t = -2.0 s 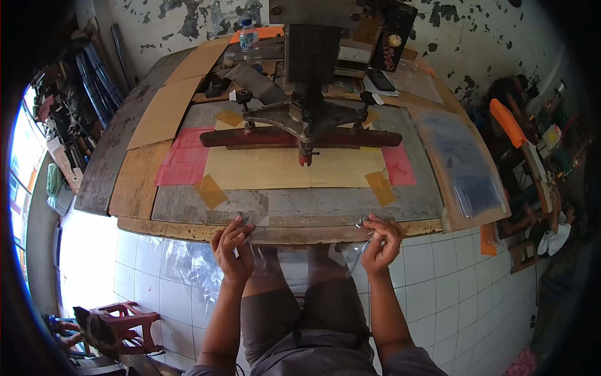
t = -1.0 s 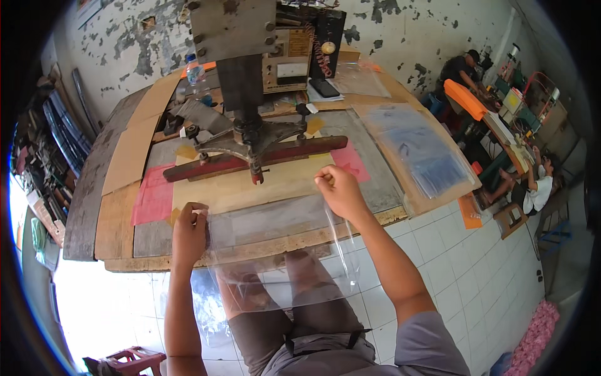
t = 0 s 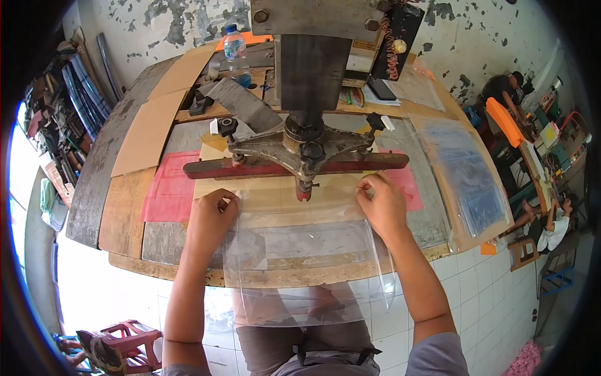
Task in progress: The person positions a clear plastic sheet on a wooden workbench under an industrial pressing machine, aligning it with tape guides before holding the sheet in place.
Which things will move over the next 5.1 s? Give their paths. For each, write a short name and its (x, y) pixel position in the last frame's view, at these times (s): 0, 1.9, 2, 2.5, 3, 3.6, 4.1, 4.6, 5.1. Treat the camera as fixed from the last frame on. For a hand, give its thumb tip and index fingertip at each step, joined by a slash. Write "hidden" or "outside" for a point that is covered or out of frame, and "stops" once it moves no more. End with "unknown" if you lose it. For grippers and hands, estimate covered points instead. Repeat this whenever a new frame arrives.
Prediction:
left hand: (235, 201)/(233, 200) (246, 202)/(245, 190) (246, 201)/(246, 189) (244, 201)/(244, 189) (246, 200)/(244, 189) (245, 200)/(245, 188) (245, 199)/(245, 187) (245, 200)/(244, 190) (251, 209)/(253, 193)
right hand: (362, 191)/(363, 189) (372, 185)/(369, 177) (372, 185)/(369, 178) (369, 183)/(368, 178) (369, 182)/(368, 177) (370, 182)/(369, 178) (370, 181)/(370, 176) (372, 183)/(372, 179) (360, 199)/(359, 185)

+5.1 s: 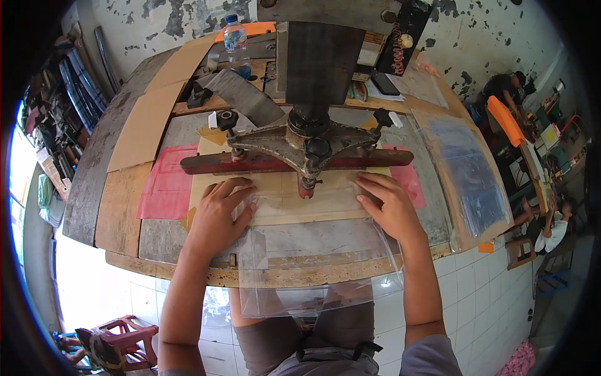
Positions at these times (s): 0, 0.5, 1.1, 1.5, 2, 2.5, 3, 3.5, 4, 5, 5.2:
left hand: (250, 207)/(252, 190) (248, 208)/(252, 191) (248, 209)/(251, 193) (249, 207)/(251, 190) (251, 208)/(251, 193) (239, 229)/(240, 205) (228, 279)/(214, 264) (244, 271)/(209, 268) stops
right hand: (362, 196)/(361, 182) (361, 198)/(361, 185) (361, 199)/(360, 186) (362, 197)/(362, 183) (362, 196)/(361, 183) (371, 199)/(366, 184) (402, 265)/(401, 242) (392, 268)/(398, 246) stops

